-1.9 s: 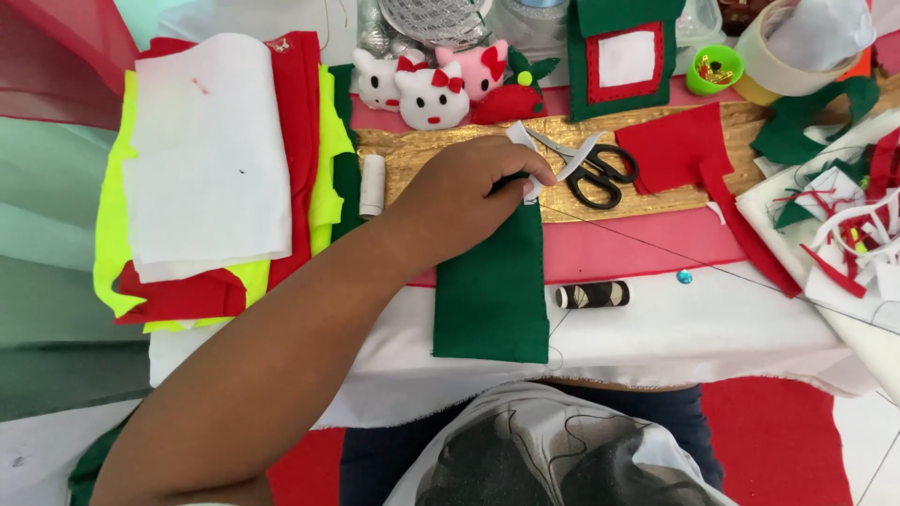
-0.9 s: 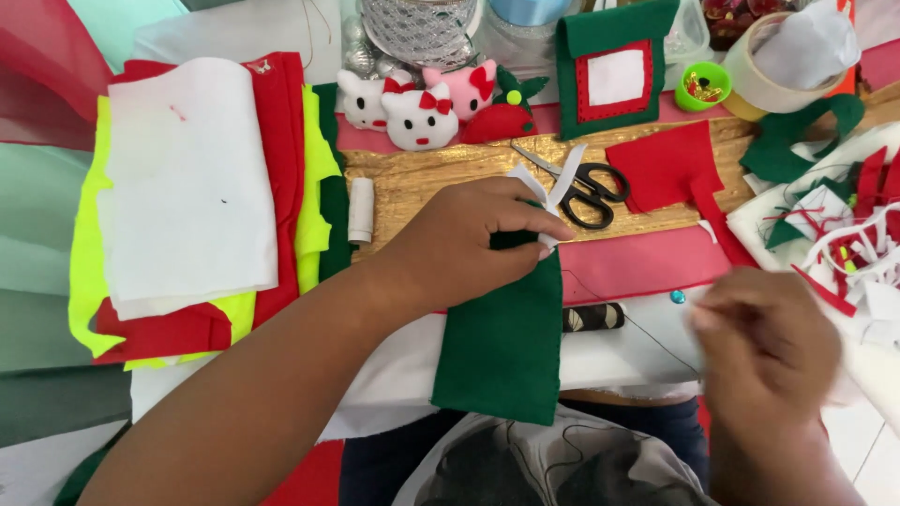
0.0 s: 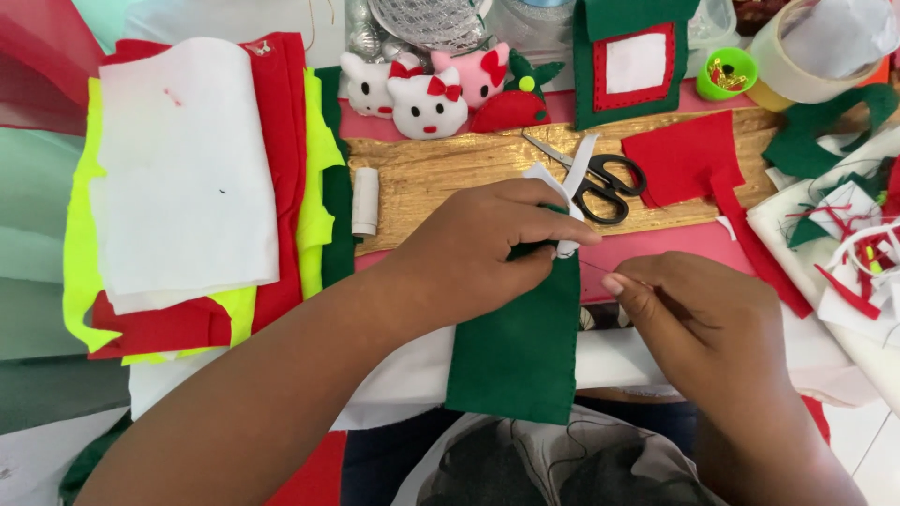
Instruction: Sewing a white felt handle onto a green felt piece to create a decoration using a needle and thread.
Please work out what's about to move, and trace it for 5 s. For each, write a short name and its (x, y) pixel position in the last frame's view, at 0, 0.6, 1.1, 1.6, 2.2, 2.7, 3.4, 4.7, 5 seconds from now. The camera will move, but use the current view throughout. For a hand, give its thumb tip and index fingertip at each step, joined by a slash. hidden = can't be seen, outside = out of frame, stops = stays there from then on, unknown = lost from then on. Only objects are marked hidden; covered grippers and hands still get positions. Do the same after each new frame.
sewing needle with black thread: (619, 277) (572, 304) (555, 309) (571, 283) (587, 255) (574, 255) stops
left hand: (545, 248)/(598, 237) (544, 241)/(593, 225) (539, 242)/(590, 222) (547, 237)/(583, 226) (548, 240)/(586, 228) (546, 239)/(584, 228) (546, 236)/(584, 228) (546, 231)/(576, 220) (547, 229)/(573, 217)
right hand: (615, 284)/(614, 287) (572, 320)/(569, 308) (562, 323)/(558, 314) (689, 276)/(662, 288) (616, 277)/(595, 248) (606, 276)/(595, 257) (606, 277)/(592, 261) (598, 275)/(587, 252) (598, 273)/(590, 251)

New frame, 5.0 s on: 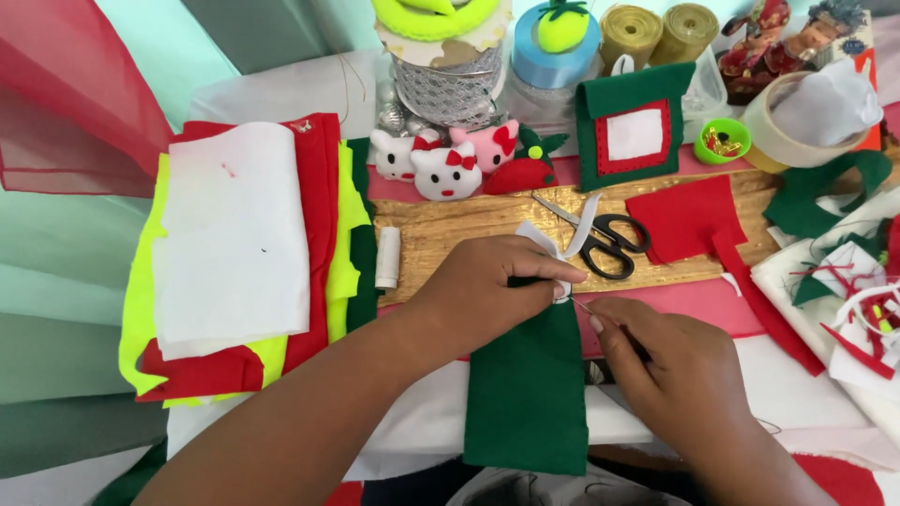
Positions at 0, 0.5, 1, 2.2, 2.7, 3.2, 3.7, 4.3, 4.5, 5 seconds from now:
left hand: (556, 286)/(581, 275) (557, 294)/(583, 278) (559, 293)/(590, 284) (562, 304)/(595, 294) (564, 300)/(593, 287) (562, 298)/(592, 283) (561, 299)/(593, 284) stops

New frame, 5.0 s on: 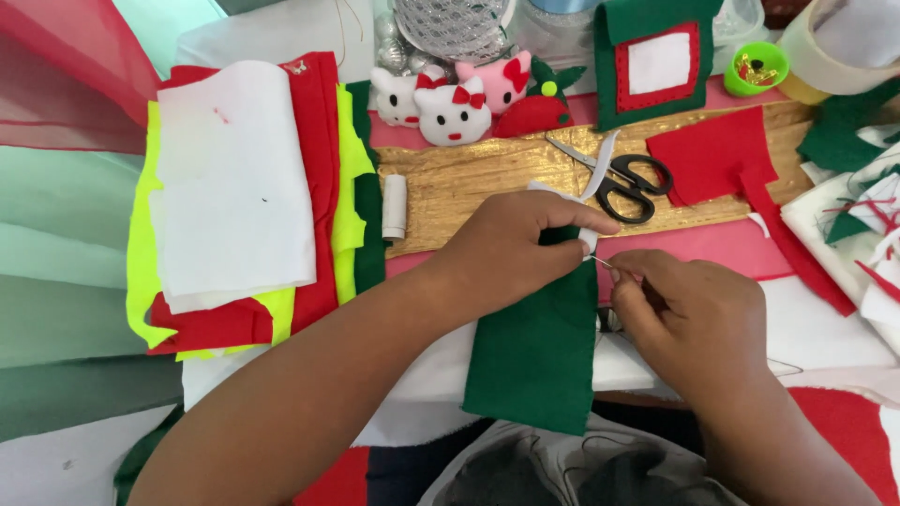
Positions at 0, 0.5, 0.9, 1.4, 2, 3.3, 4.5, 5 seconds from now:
white felt strip: (571, 197) (573, 196) (573, 196) (571, 197) (572, 197) (574, 196) (570, 201) (593, 194)
left hand: (582, 241)/(617, 228) (581, 241)/(615, 225) (579, 243)/(616, 226) (578, 245)/(614, 228) (578, 247)/(614, 230) (578, 246)/(614, 227) (583, 261)/(619, 238) (587, 248)/(619, 231)
right hand: (630, 273)/(620, 263) (634, 273)/(622, 264) (633, 273)/(620, 262) (635, 278)/(619, 269) (630, 277)/(621, 268) (628, 277)/(616, 268) (616, 284)/(608, 276) (629, 275)/(610, 271)

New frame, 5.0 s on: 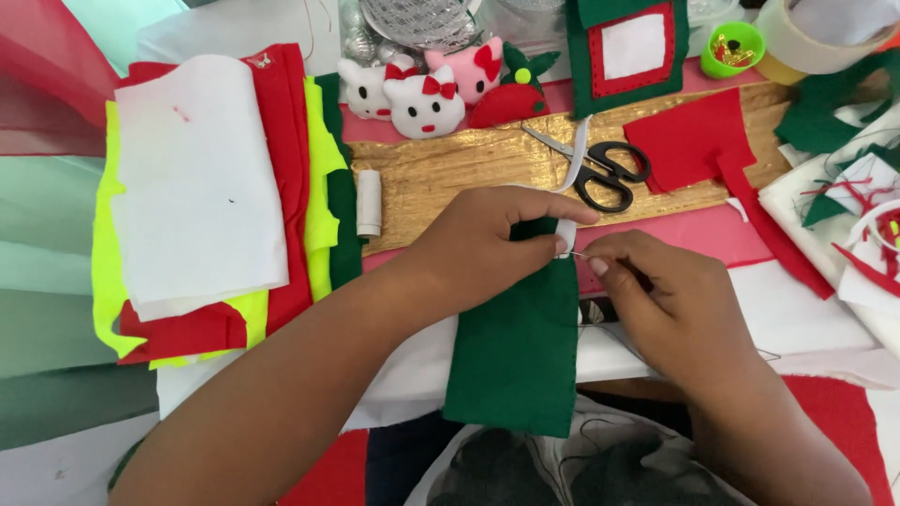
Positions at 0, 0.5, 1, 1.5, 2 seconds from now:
green felt piece: (515, 329) (536, 339) (532, 340) (545, 344) (576, 350)
white felt strip: (567, 184) (577, 178) (572, 225) (575, 215) (593, 228)
left hand: (562, 239)/(594, 220) (575, 243)/(601, 216) (566, 250)/(599, 219) (574, 250)/(600, 203) (589, 256)/(607, 215)
right hand: (607, 265)/(589, 261) (612, 259)/(594, 259) (623, 255)/(594, 257) (608, 269)/(592, 272) (612, 272)/(603, 278)

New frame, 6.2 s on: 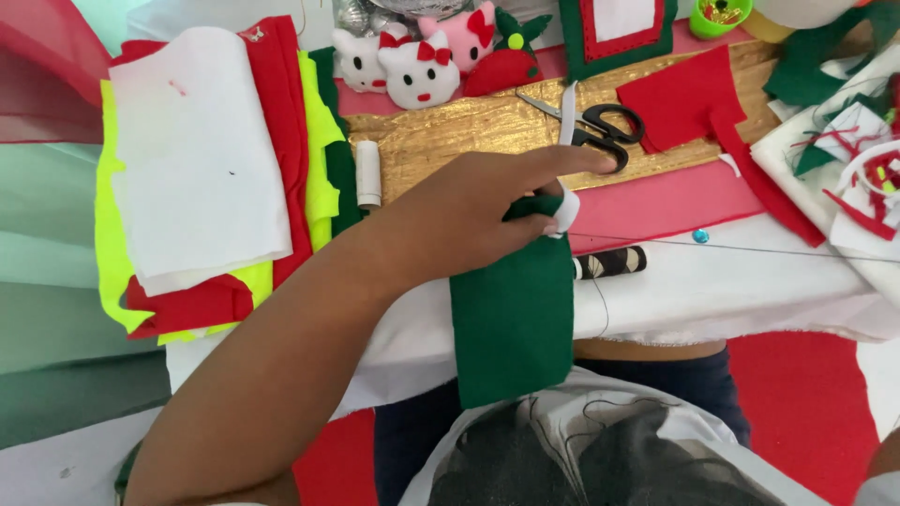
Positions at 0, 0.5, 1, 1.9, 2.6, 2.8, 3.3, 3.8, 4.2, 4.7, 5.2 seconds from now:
green felt piece: (513, 306) (511, 284) (487, 269) (511, 267) (514, 258) (514, 260) (514, 260) (513, 261) (513, 265) (525, 257) (536, 272)
white felt strip: (567, 205) (551, 171) (546, 141) (546, 138) (537, 135) (536, 134) (537, 134) (539, 135) (539, 141) (541, 143) (570, 152)
black-handled scissors: (588, 128) (588, 128) (588, 128) (748, 83) (571, 257) (572, 256) (572, 253) (572, 251) (571, 252) (640, 221) (622, 158)
left hand: (545, 225)/(604, 170) (530, 194)/(582, 117) (534, 181)/(560, 102) (537, 167)/(556, 94) (531, 148)/(549, 78) (530, 150)/(549, 82) (528, 150)/(548, 81) (534, 153)/(552, 84) (534, 153)/(552, 83) (530, 147)/(548, 84) (529, 175)/(584, 104)

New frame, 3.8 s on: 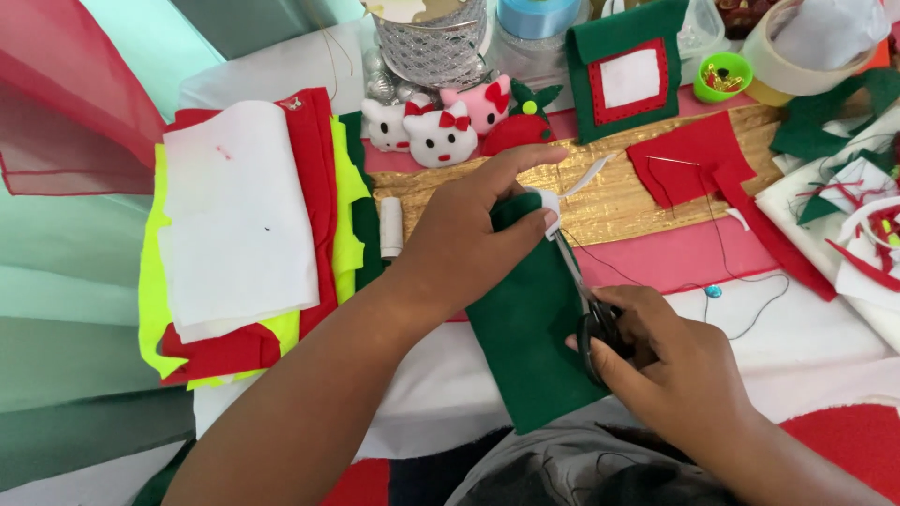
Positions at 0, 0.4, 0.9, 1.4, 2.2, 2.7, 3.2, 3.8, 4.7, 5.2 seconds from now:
green felt piece: (529, 318) (529, 322) (540, 314) (551, 331) (541, 379) (573, 378) (630, 278) (591, 355) (595, 303) (605, 295)
white felt strip: (553, 200) (552, 205) (554, 206) (582, 218) (584, 289) (580, 241) (535, 161) (545, 110) (647, 140) (642, 147)
black-handled scissors: (586, 305) (585, 306) (653, 279) (633, 222) (653, 223) (653, 223) (653, 223) (653, 223) (653, 223) hidden
left hand: (548, 216)/(564, 153) (547, 217)/(564, 153) (544, 211)/(560, 152) (543, 238)/(594, 175) (573, 281)/(614, 277) (543, 216)/(577, 148) (451, 127)/(388, 28) (469, 141)/(497, 87) (562, 224)/(581, 194) (548, 219)/(568, 188)
right hand: (599, 348)/(602, 294) (592, 345)/(598, 291) (661, 315)/(661, 257) (639, 246)/(634, 213) (570, 376)/(596, 385) (592, 353)/(639, 366) (687, 245)/(683, 231) (611, 286)/(596, 246) (643, 264)/(637, 231) (662, 259)/(659, 226)

